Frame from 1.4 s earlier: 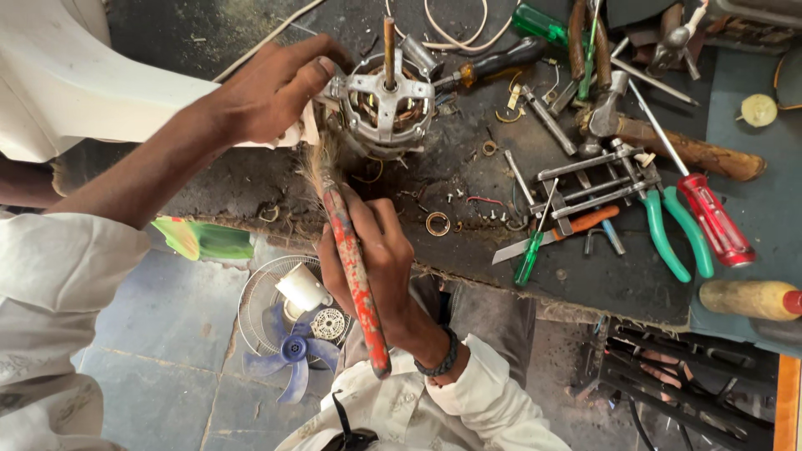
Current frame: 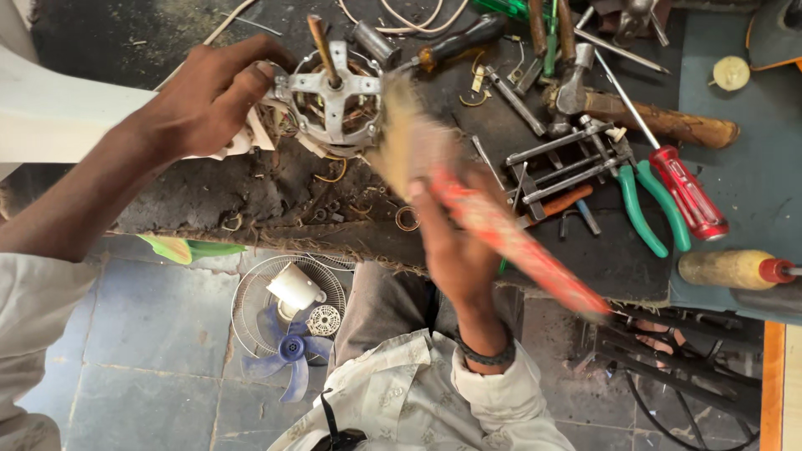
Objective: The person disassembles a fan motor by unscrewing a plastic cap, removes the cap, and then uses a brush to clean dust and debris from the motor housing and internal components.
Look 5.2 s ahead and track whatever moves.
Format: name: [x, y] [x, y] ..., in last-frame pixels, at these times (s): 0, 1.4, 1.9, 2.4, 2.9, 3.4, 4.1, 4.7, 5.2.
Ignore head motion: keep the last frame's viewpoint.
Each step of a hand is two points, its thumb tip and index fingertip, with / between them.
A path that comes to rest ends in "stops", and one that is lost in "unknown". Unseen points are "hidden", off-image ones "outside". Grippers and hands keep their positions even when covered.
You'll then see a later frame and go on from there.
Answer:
paintbrush with worn red handle: [470, 207] [472, 202] [500, 183] [500, 183] [511, 179] [483, 157] [466, 172] [478, 167] [451, 176]
fan motor on white plastic stand: [332, 100] [328, 100] [328, 105] [335, 128] [334, 182] [343, 204] stops
left hand: [260, 79]/[286, 66] [266, 64]/[282, 66] [265, 75]/[281, 67] [299, 182]/[283, 100] [299, 208]/[288, 164] [302, 227]/[298, 179] [298, 227]/[295, 179] stops
right hand: [422, 189]/[437, 184] [425, 185]/[438, 186] [460, 171]/[474, 175] [458, 171]/[469, 167] [466, 171]/[488, 149] [436, 162]/[453, 137] [419, 176]/[437, 153] [431, 162]/[448, 140] [408, 178]/[424, 155]

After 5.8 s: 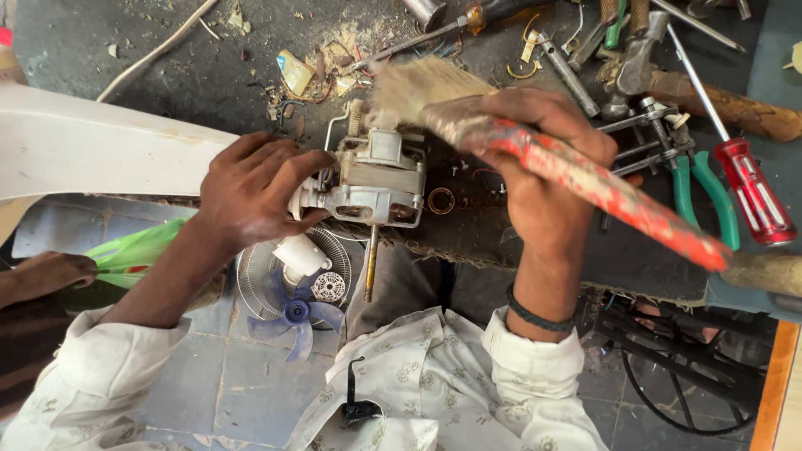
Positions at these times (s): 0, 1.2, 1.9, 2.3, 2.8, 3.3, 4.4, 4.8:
paintbrush with worn red handle: [526, 148] [485, 165] [469, 80] [527, 149] [558, 161] [598, 181] [539, 215] [536, 229]
fan motor on white plastic stand: [376, 179] [373, 182] [368, 176] [373, 177] [376, 177] [374, 173] [377, 100] [384, 78]
left hand: [325, 201]/[322, 157] [324, 208]/[295, 112] [329, 210]/[299, 104] [330, 206]/[304, 105] [322, 205]/[307, 101] [332, 209]/[312, 97] [336, 156]/[333, 41] [341, 134]/[333, 26]
right hand: [472, 132]/[487, 99] [430, 135]/[411, 114] [449, 77]/[424, 62] [464, 163]/[464, 130] [488, 161]/[503, 128] [534, 178]/[564, 150] [495, 204]/[516, 181] [489, 217]/[507, 188]

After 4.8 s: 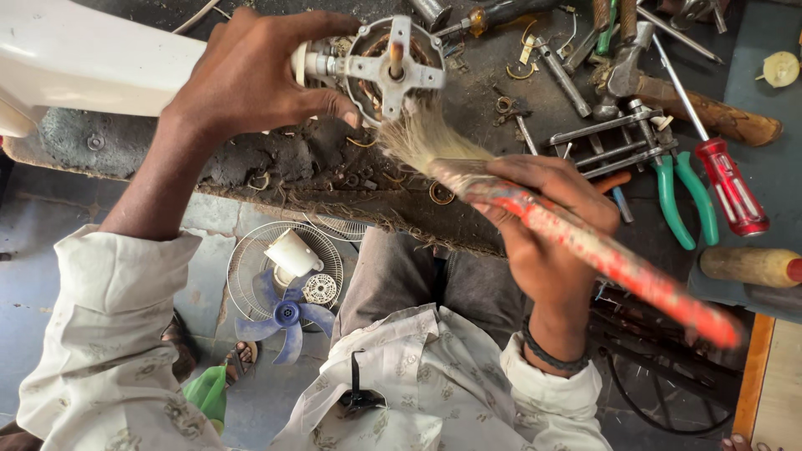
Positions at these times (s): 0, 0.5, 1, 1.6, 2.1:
paintbrush with worn red handle: [533, 210] [505, 193] [494, 198] [533, 170] [531, 159]
fan motor on white plastic stand: [393, 73] [398, 57] [403, 34] [391, 16] [384, 1]
left hand: [350, 124]/[348, 23] [367, 100]/[356, 20] [360, 42]/outside outside [279, 100]/outside
right hand: [488, 201]/[506, 172] [480, 173]/[492, 148] [478, 172]/[482, 149] [557, 210]/[541, 165] [554, 201]/[546, 168]

